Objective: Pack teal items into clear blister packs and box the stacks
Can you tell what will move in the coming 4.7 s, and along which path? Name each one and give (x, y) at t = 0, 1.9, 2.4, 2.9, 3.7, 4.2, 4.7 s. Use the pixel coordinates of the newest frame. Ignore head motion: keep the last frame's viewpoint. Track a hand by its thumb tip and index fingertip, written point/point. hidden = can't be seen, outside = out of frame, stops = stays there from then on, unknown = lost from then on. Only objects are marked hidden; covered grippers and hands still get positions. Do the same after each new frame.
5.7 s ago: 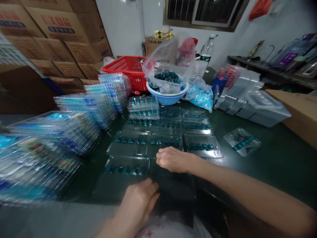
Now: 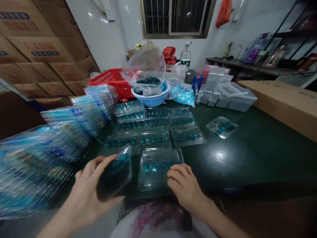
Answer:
clear blister lid with teal pieces: (116, 173) hidden hidden hidden (243, 131) stops
clear blister lid with teal pieces: (158, 173) hidden hidden hidden (243, 135) stops
clear blister lid with teal pieces: (161, 166) hidden hidden hidden (243, 133) stops
stack of filled blister packs: (27, 178) (27, 178) (27, 178) outside (82, 196) (140, 165) (139, 166)
blister tray with blue pen and packet: hidden hidden hidden hidden (92, 176) (142, 150) (139, 149)

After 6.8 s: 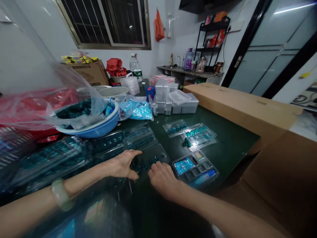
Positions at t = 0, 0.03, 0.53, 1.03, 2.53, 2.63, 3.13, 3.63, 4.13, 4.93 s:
small teal piece: hidden hidden hidden hidden (62, 99) (65, 103) (71, 104) (85, 117) (140, 127) (160, 134)
left hand: (137, 176)/(142, 151) (137, 175)/(142, 151) (122, 151)/(127, 146) (95, 100)/(96, 100) (55, 96)/(61, 98) (64, 101)/(62, 102) (66, 89)/(70, 90) (70, 97)/(73, 102) (143, 124)/(138, 129) (161, 135)/(158, 140)
right hand: (157, 178)/(153, 178) (157, 178)/(153, 177) (160, 123)/(161, 128) (145, 146)/(143, 150) (67, 105)/(68, 105) (68, 108)/(70, 108) (70, 107)/(77, 107) (81, 115)/(93, 118) (137, 125)/(145, 129) (161, 136)/(163, 139)

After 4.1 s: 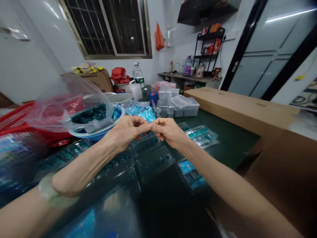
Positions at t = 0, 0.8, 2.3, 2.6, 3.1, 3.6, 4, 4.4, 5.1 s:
small teal piece: (151, 127) (168, 134) (170, 151) (171, 151) (167, 147) (167, 147) (168, 157) (166, 159) hidden
left hand: (153, 125)/(148, 129) (169, 134)/(166, 139) (179, 153)/(164, 158) (174, 147)/(165, 155) (166, 141)/(158, 144) (162, 144)/(159, 142) (120, 147)/(121, 146) (124, 156)/(123, 156) (123, 164)/(122, 157)
right hand: (149, 126)/(154, 129) (169, 134)/(170, 138) (174, 152)/(176, 157) (174, 152)/(175, 155) (171, 157)/(172, 149) (170, 149)/(170, 147) (170, 155)/(167, 154) (170, 158)/(168, 159) (160, 169)/(157, 174)

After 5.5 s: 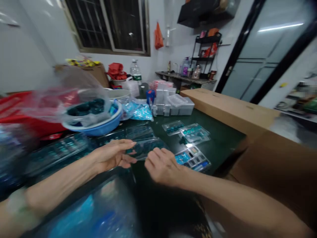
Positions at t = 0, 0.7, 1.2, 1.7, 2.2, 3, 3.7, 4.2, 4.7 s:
blister tray with blue pen and packet: (191, 159) (191, 159) (191, 159) (191, 159) (191, 159) (191, 159) (194, 159) (196, 161) (199, 162)
clear blister lid with teal pieces: (145, 149) (173, 153) (189, 137) (201, 138) (202, 142) (197, 155) (194, 157) (197, 160) (199, 161)
left hand: (136, 143)/(135, 143) (166, 149)/(160, 127) (187, 141)/(183, 121) (195, 141)/(193, 131) (188, 130)/(183, 134) (191, 146)/(194, 139) (191, 146)/(191, 144) (196, 151)/(194, 147) (199, 152)/(198, 147)
right hand: (150, 163)/(151, 167) (190, 167)/(190, 149) (212, 135)/(202, 136) (219, 142)/(216, 134) (204, 153)/(198, 147) (218, 164)/(216, 156) (211, 168)/(211, 158) (213, 170)/(210, 164) (217, 174)/(215, 167)

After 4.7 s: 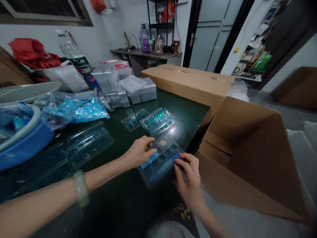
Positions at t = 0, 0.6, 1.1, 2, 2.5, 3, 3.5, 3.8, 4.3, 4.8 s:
clear blister lid with teal pieces: (158, 121) (158, 121) (158, 121) (160, 121) (146, 179) (133, 192) (146, 185) (159, 185) (180, 159) (100, 178)
blister tray with blue pen and packet: (159, 161) (162, 162) (163, 156) (140, 139) (136, 140) stops
clear blister lid with teal pieces: (159, 159) (161, 160) (162, 155) (140, 137) (136, 139) stops
blister tray with blue pen and packet: hidden hidden hidden hidden outside hidden hidden (49, 215) (136, 181) (68, 234)
left hand: (157, 149)/(158, 142) (160, 146)/(160, 141) (162, 177)/(167, 149) (141, 153)/(142, 128) outside/(16, 169) unknown
right hand: (179, 168)/(175, 162) (182, 171)/(181, 159) (181, 165)/(175, 156) (171, 115)/(169, 116) (164, 188)/(159, 184) (151, 201)/(143, 193) (156, 204)/(156, 210) (164, 209)/(167, 215) (177, 198)/(180, 198) (76, 226)/(84, 233)

